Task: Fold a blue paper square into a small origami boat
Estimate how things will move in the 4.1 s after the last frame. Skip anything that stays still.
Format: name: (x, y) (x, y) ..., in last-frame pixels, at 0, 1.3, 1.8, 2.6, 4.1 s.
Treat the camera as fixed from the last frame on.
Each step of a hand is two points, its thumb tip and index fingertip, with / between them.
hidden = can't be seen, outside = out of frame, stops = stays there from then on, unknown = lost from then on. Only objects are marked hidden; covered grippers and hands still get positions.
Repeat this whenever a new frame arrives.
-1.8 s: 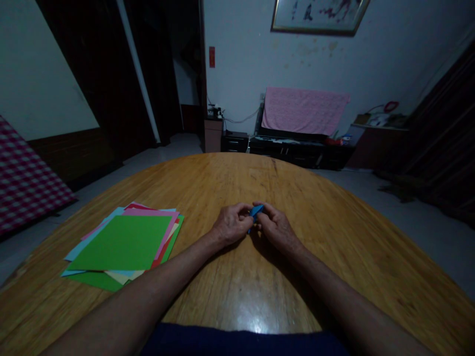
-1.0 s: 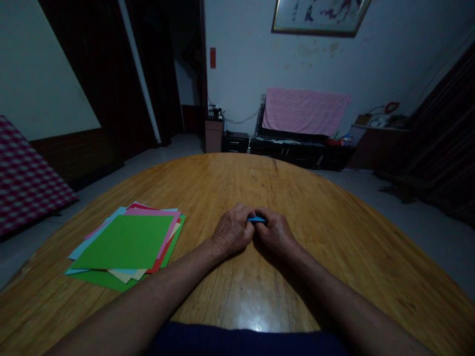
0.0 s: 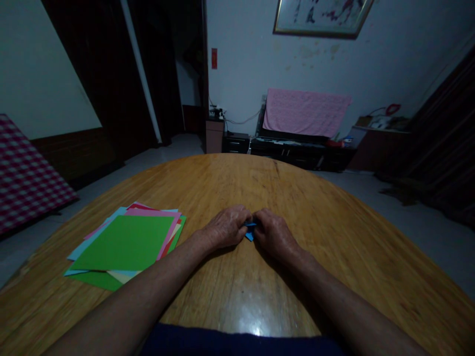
left hand: (244, 227)/(248, 229) (245, 230)/(244, 233) (243, 232)/(248, 230) (239, 235)/(241, 237) (237, 225)/(229, 230)
right hand: (258, 227)/(251, 226) (255, 234)/(247, 223) (247, 236)/(244, 219) (250, 239)/(249, 238) (250, 224)/(250, 230)

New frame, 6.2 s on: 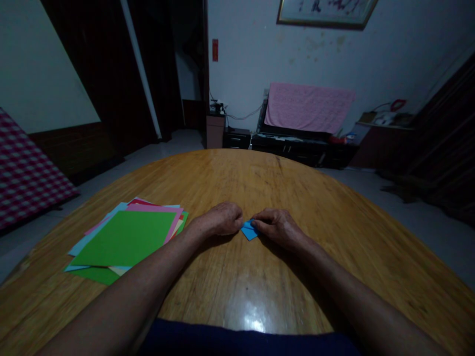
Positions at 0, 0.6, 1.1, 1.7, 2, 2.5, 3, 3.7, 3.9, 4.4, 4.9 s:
left hand: (243, 223)/(238, 229) (240, 220)/(235, 227) (244, 224)/(238, 227) (244, 224)/(248, 227) (244, 225)/(253, 228) (246, 225)/(249, 228) stops
right hand: (254, 222)/(250, 225) (254, 221)/(251, 225) (254, 221)/(251, 224) (253, 220)/(255, 222) (261, 216)/(260, 220) (257, 226)/(255, 225) (255, 224)/(255, 216) (256, 223)/(261, 214) (251, 222)/(257, 213) (257, 226)/(259, 209) (256, 223)/(258, 214)

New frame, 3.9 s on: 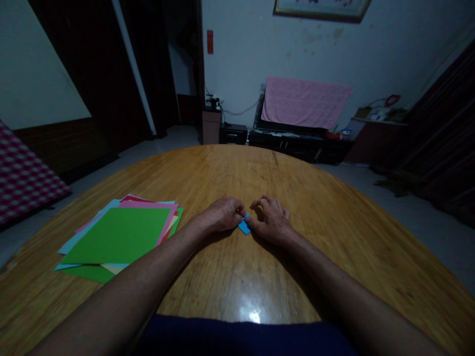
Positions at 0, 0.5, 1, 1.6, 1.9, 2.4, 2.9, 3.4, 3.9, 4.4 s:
folded blue paper: (245, 224) (246, 224) (245, 224) (246, 224) (245, 223) (243, 225) (246, 202) (244, 198) (245, 217) (243, 212)
left hand: (242, 219)/(244, 220) (240, 219)/(243, 219) (241, 219)/(243, 220) (239, 219)/(237, 218) (236, 219)/(236, 219) (238, 220)/(238, 220) (245, 196)/(241, 195) (243, 202)/(242, 206) (237, 220)/(238, 221) (240, 213)/(232, 224)
right hand: (247, 217)/(253, 207) (253, 220)/(255, 204) (252, 218)/(254, 208) (252, 218)/(252, 208) (251, 220)/(247, 212) (251, 219)/(249, 217) (247, 202)/(250, 203) (246, 201)/(247, 201) (256, 220)/(249, 221) (250, 212)/(251, 223)

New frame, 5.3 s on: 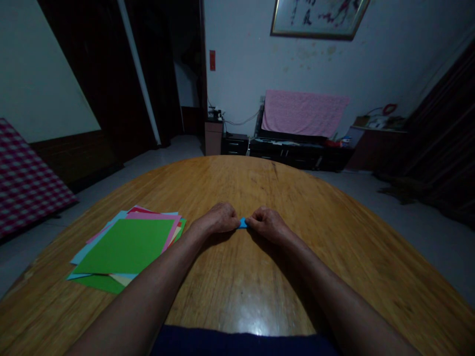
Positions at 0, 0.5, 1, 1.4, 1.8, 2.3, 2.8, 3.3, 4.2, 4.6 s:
right hand: (248, 220)/(255, 228) (247, 219)/(255, 228) (252, 222)/(255, 229) (253, 221)/(257, 228) (252, 220)/(256, 227) (252, 221)/(249, 225) stops

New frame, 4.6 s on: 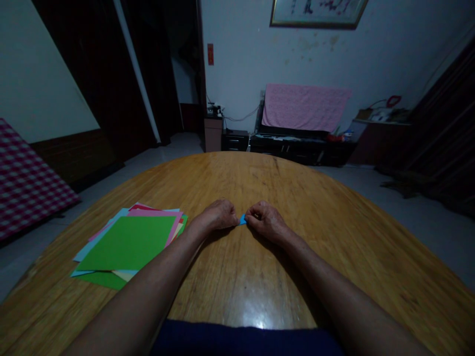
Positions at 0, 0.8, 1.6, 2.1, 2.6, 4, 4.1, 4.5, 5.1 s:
folded blue paper: (243, 220) (243, 217) (245, 219) (247, 218) (247, 217) (247, 213) (248, 213) (244, 218) (244, 210)
left hand: (238, 221)/(231, 224) (240, 220)/(231, 224) (241, 222)/(232, 225) (240, 222)/(233, 225) (241, 220)/(239, 218) (246, 212)/(243, 216) (245, 213)/(243, 216) (246, 215)/(243, 218) (244, 205)/(240, 212)
right hand: (248, 217)/(248, 220) (245, 218)/(247, 218) (251, 217)/(253, 218) (257, 214)/(257, 219) (252, 220)/(252, 219) (247, 214)/(245, 220) (248, 213)/(246, 219) (251, 211)/(251, 224) (250, 209)/(242, 209)

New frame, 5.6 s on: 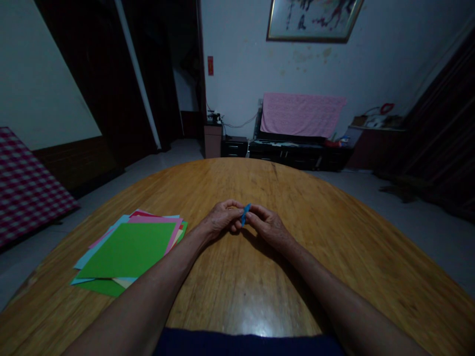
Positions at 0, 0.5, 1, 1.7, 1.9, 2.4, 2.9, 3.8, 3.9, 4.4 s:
left hand: (246, 210)/(243, 209) (246, 212)/(242, 208) (250, 221)/(244, 222) (245, 220)/(237, 225) (243, 223)/(241, 226) (244, 212)/(242, 212) (246, 210)/(245, 209) (247, 213)/(247, 216) (247, 214)/(247, 216) (244, 213)/(244, 212)
right hand: (247, 214)/(242, 211) (247, 214)/(242, 212) (248, 212)/(251, 220) (250, 211)/(252, 217) (250, 212)/(252, 219) (246, 215)/(242, 208) (244, 216)/(242, 208) (244, 217)/(245, 211) stops

